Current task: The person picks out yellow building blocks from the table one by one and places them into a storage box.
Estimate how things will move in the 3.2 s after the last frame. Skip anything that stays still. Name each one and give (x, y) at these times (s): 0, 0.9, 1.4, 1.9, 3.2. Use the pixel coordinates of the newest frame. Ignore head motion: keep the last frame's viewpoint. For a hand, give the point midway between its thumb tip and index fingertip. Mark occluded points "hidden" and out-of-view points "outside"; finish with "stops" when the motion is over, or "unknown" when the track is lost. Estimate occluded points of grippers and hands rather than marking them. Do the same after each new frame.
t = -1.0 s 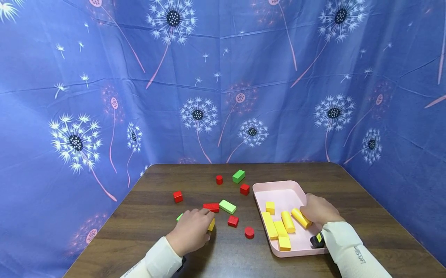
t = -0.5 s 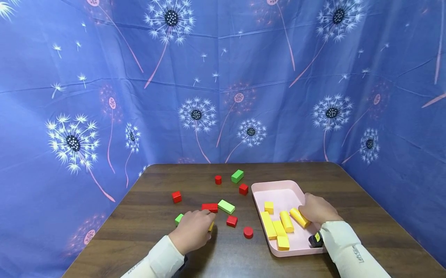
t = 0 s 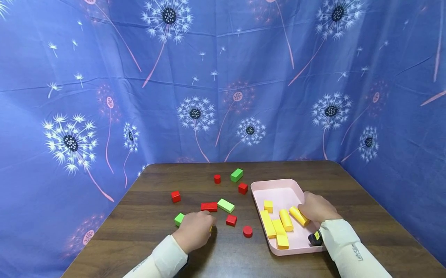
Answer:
small yellow block: (210, 229) hidden hidden hidden (242, 213)
left hand: (214, 233) (214, 231) (216, 229) (221, 222) (245, 213)

